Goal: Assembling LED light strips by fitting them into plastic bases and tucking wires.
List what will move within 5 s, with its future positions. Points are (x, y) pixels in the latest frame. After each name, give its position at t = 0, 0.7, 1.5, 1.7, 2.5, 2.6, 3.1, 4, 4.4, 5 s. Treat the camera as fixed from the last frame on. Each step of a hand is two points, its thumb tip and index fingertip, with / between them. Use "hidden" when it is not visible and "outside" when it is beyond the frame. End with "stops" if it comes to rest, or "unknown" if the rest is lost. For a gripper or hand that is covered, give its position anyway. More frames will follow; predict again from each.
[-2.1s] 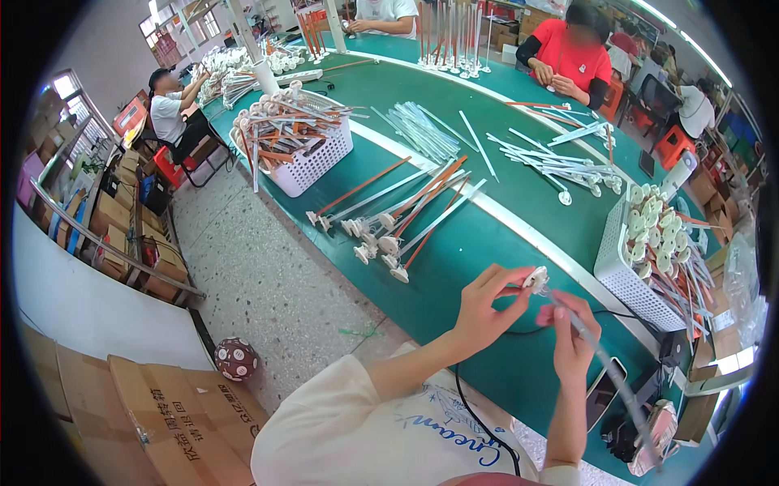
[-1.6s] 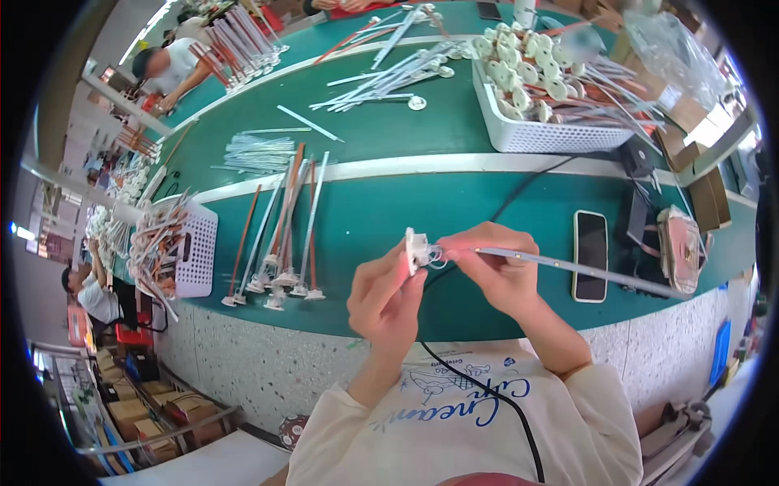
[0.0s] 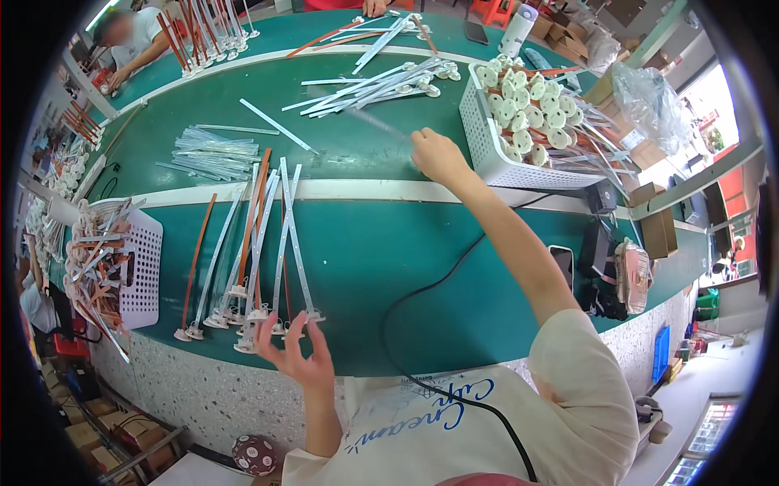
LED strip with round white base: (383, 126) (542, 231) (536, 232) (533, 232) (545, 231) (546, 231) (550, 236) (529, 260) (529, 261) (412, 255)
left hand: (309, 322)/(302, 313) (455, 232)/(452, 209) (449, 242)/(444, 210) (449, 242)/(445, 210) (453, 243)/(447, 222) (452, 242)/(446, 224) (448, 244)/(444, 229) (449, 239)/(448, 218) (449, 241)/(453, 225) (377, 316)/(364, 295)
right hand: (418, 151)/(421, 144) (497, 225)/(490, 221) (485, 229)/(482, 221) (481, 231)/(477, 225) (480, 235)/(478, 229) (479, 235)/(478, 229) (472, 237)/(473, 230) (474, 239)/(475, 231) (477, 239)/(478, 233) (439, 293)/(430, 278)

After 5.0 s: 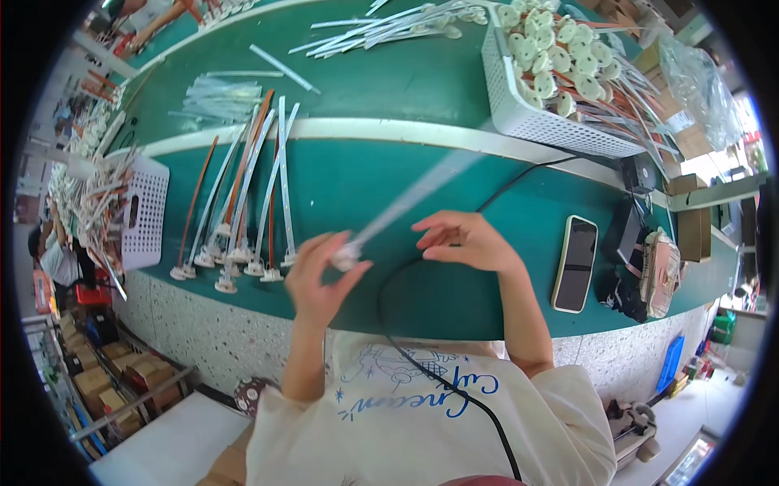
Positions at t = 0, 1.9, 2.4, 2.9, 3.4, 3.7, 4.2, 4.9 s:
LED strip with round white base: (408, 200) (318, 193) stops
LED strip with round white base: hidden (467, 11) (561, 170) (564, 212) (562, 222) (569, 224) (580, 228) (577, 217)
left hand: (360, 265)/(344, 239) (325, 276)/(292, 261) (460, 163)/(462, 131) (459, 186)/(454, 153) (461, 196)/(459, 168) (459, 193)/(457, 170) (460, 194)/(459, 177) (460, 197)/(459, 182)
right hand: (433, 248)/(425, 229) outside (498, 154)/(498, 143) (501, 181)/(498, 177) (487, 194)/(487, 190) (490, 194)/(492, 189) stops

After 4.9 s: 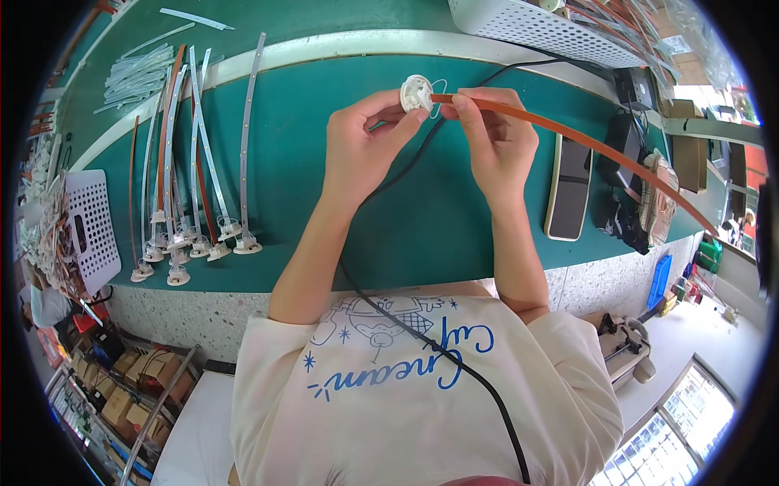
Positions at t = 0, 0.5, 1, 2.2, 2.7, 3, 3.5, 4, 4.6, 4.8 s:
LED strip with round white base: (575, 135) (572, 138) (542, 148) (552, 133) (242, 88) (194, 154) (183, 158) stops
left hand: (421, 114)/(418, 95) (415, 118)/(414, 97) (407, 112)/(409, 85) (412, 116)/(400, 71) (238, 220)/(205, 201) (216, 258)/(187, 255) (222, 250)/(190, 245) (229, 236)/(203, 232) (238, 233)/(212, 227) (237, 227)/(211, 221)
right hand: (459, 103)/(464, 94) (451, 106)/(456, 95) (443, 110)/(447, 102) (467, 103)/(466, 90) (277, 106)/(256, 83) outside outside outside outside outside

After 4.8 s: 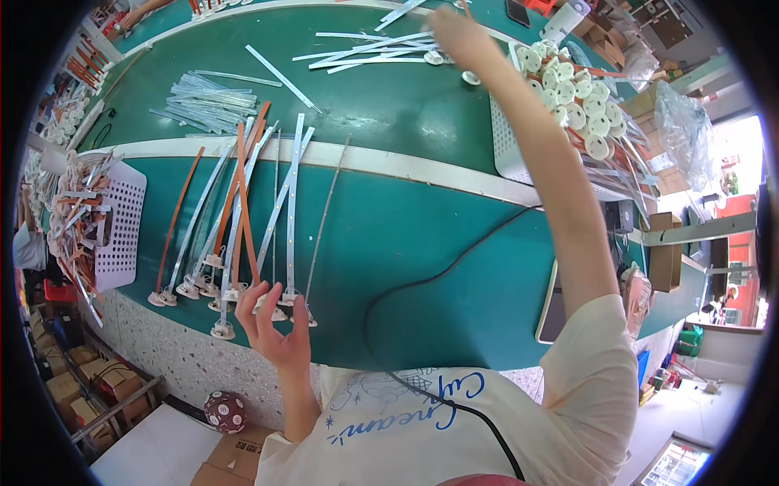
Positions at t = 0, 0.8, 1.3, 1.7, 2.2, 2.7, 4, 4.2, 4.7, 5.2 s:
LED strip with round white base: hidden (547, 144) (455, 172) (428, 159) (373, 151) (392, 196) (548, 245) (548, 246) (544, 250) (553, 268)
bunch of LED strips with bases: (450, 30) (506, 198) (472, 203) (440, 189) (423, 165) stops
left hand: (292, 299)/(275, 289) (397, 266)/(365, 225) (429, 264)/(410, 215) (401, 242)/(394, 213) (345, 228)/(351, 215) (390, 268)/(388, 244) (400, 289)/(372, 234) (403, 280)/(382, 228) (376, 280)/(353, 252) (393, 290)/(385, 277)
right hand: (433, 33)/(432, 26) (699, 39)/(673, 18) (468, 188)/(460, 171) (440, 153)/(440, 149) (425, 137)/(428, 134) (375, 233)/(370, 223) (457, 255)/(442, 242) (470, 263)/(449, 252) (471, 263)/(465, 247) (459, 279)/(463, 263)

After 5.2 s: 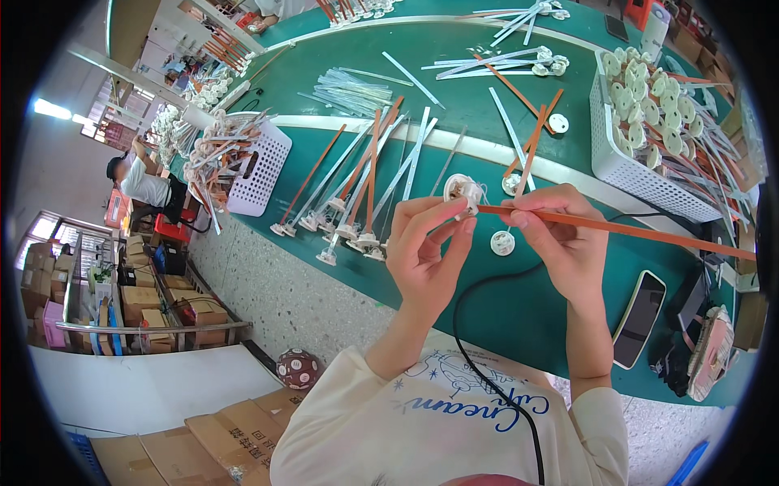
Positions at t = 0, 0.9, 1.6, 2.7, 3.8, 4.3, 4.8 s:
LED strip with round white base: (606, 226) (604, 226) (615, 218) (607, 215) (592, 241) (588, 246) (597, 223)
left hand: (468, 224)/(459, 201) (469, 222)/(439, 179) (469, 220)/(434, 176) (470, 225)/(438, 178) (479, 216)/(429, 183) (479, 225)/(445, 184) (480, 227)/(459, 201)
right hand: (519, 218)/(522, 204) (520, 221)/(520, 203) (523, 206)/(532, 193) (536, 207)/(542, 194) (524, 229)/(531, 210) (524, 231)/(535, 211) (521, 213)/(536, 204)

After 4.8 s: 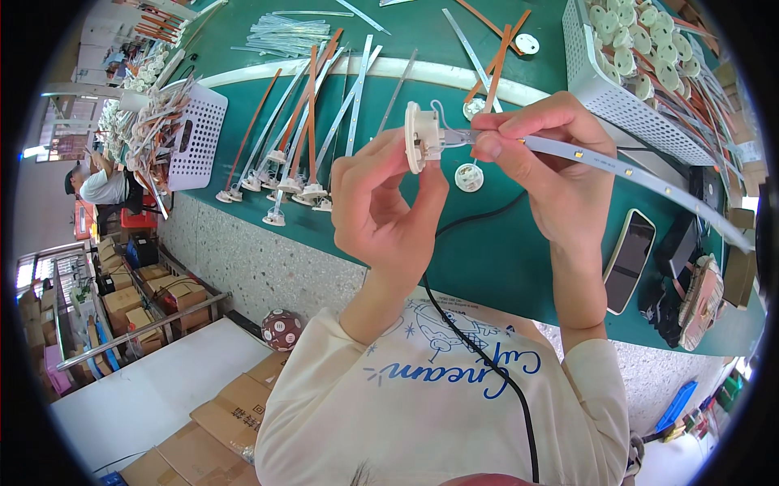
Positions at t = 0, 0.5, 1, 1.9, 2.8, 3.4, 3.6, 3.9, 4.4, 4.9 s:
LED strip with round white base: (596, 160) (603, 182) (591, 109) (488, 91) (619, 199) (603, 255) (589, 275) (583, 289) (582, 329) (593, 300)
left hand: (439, 164)/(405, 134) (445, 165)/(414, 139) (466, 179)/(426, 119) (481, 193)/(473, 161) (469, 193)/(461, 148) (462, 220)/(451, 174) (456, 228)/(446, 181) (458, 241)/(452, 189) (467, 255)/(457, 210) (473, 245)/(474, 202)
right hand: (492, 145)/(513, 132) (500, 148)/(527, 147) (499, 135)/(511, 101) (485, 144)/(492, 122) (523, 181)/(533, 169) (519, 216)/(537, 209) (514, 228)/(526, 225) (508, 242)/(528, 240) (518, 263)/(552, 274) (542, 252)/(570, 258)

